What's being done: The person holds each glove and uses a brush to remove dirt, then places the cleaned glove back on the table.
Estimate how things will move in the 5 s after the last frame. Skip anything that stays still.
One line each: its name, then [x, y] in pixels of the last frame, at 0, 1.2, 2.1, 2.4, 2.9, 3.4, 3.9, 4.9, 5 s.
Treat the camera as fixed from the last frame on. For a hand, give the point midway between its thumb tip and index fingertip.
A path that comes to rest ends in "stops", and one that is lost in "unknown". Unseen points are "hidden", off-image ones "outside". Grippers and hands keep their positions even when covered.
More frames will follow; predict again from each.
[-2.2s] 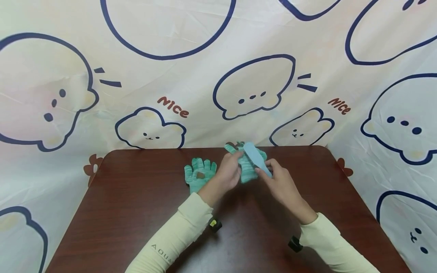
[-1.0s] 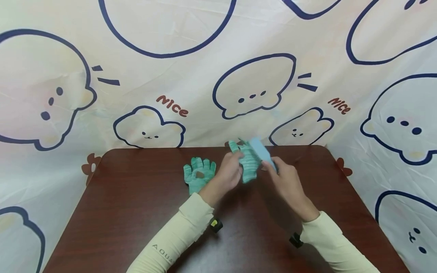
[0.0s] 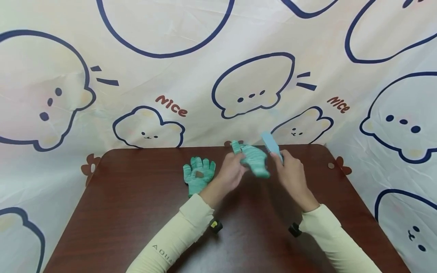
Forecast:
light blue cleaning brush: [272, 146] [272, 147] [279, 147] [261, 153] [265, 151] [267, 151] [263, 152] stops
left hand: [240, 151] [243, 152] [250, 155] [248, 153] stops
right hand: [269, 156] [271, 158] [277, 157] [265, 165] [266, 163] [268, 164] [264, 165] stops

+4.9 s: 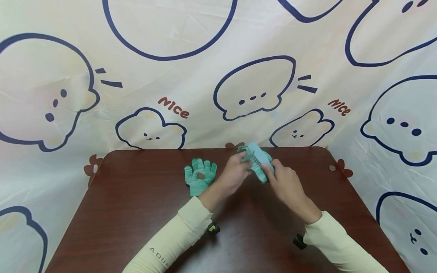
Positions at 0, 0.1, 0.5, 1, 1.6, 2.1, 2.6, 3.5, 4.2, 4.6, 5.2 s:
light blue cleaning brush: [259, 155] [262, 154] [274, 149] [259, 159] [275, 149] [263, 154] [276, 149] [274, 151] [271, 153] stops
right hand: [262, 168] [264, 167] [274, 162] [261, 171] [274, 163] [265, 168] [275, 162] [274, 164] [274, 167] [268, 167] [272, 167]

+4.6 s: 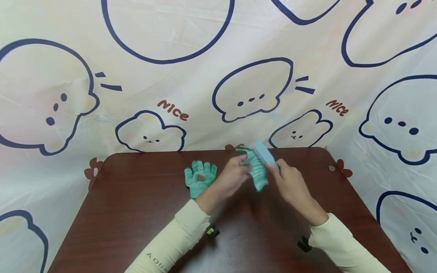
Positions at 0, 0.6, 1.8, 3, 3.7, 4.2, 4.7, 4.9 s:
light blue cleaning brush: [266, 155] [268, 154] [279, 148] [273, 155] [255, 166] [254, 167] stops
green striped knit glove: [257, 168] [257, 165] [256, 165] [251, 164] [236, 173] [239, 174] stops
left hand: [247, 160] [246, 163] [246, 161] [243, 164] [227, 167] [231, 165] [231, 157] [224, 151]
right hand: [267, 167] [272, 167] [277, 163] [261, 173] [249, 186] stops

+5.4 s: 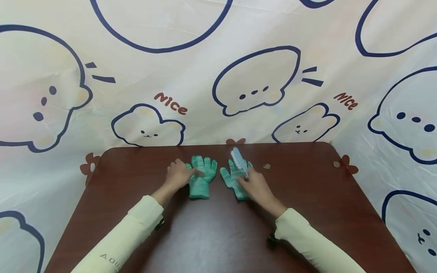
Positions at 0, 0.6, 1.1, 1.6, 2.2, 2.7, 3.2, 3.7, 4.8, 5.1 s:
light blue cleaning brush: [239, 160] [211, 154] [209, 155] [227, 145] [263, 141] [285, 150] [280, 158] [285, 160] [285, 161] [289, 161]
green knit glove: [201, 177] [200, 176] [200, 177] [210, 165] [238, 161] [256, 163] [264, 164] [271, 163] [273, 166] [275, 166]
left hand: [186, 166] [192, 172] [196, 173] [206, 159] [235, 155] [246, 154] [257, 160] [268, 160] [270, 161] [270, 163]
right hand: [234, 177] [205, 172] [203, 174] [216, 162] [248, 159] [277, 164] [279, 172] [285, 175] [285, 175] [289, 175]

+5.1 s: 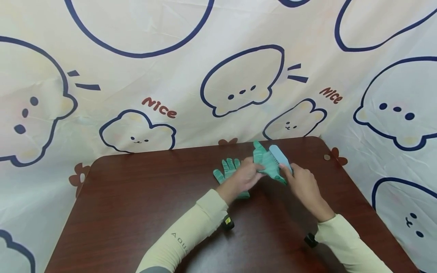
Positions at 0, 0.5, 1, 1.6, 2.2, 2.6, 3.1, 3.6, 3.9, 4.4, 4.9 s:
light blue cleaning brush: [280, 158] [283, 154] [263, 157] [276, 148] [262, 157] [271, 150] [271, 150] [265, 155] [272, 150] [263, 153] [265, 153]
green knit glove: [267, 163] [258, 165] [257, 161] [263, 158] [254, 161] [260, 158] [254, 159] [256, 159] [260, 158] [253, 159] [255, 159]
left hand: [262, 161] [254, 161] [251, 151] [253, 153] [249, 152] [250, 153] [247, 152] [247, 154] [249, 155] [247, 153] [243, 154]
right hand: [281, 172] [281, 167] [263, 172] [276, 162] [263, 173] [271, 166] [271, 165] [267, 170] [272, 166] [266, 167] [268, 168]

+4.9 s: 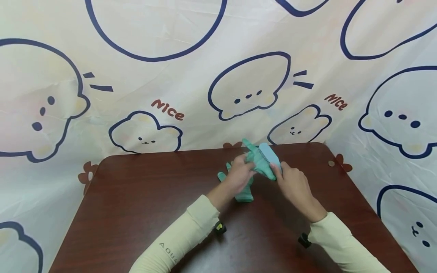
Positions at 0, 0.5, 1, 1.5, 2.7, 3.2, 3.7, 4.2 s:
light blue cleaning brush: [270, 156] [283, 151] [269, 156] [285, 150] [278, 154] [274, 157] [277, 157] [276, 154]
right hand: [272, 171] [281, 166] [272, 172] [284, 164] [278, 169] [276, 173] [278, 172] [278, 170]

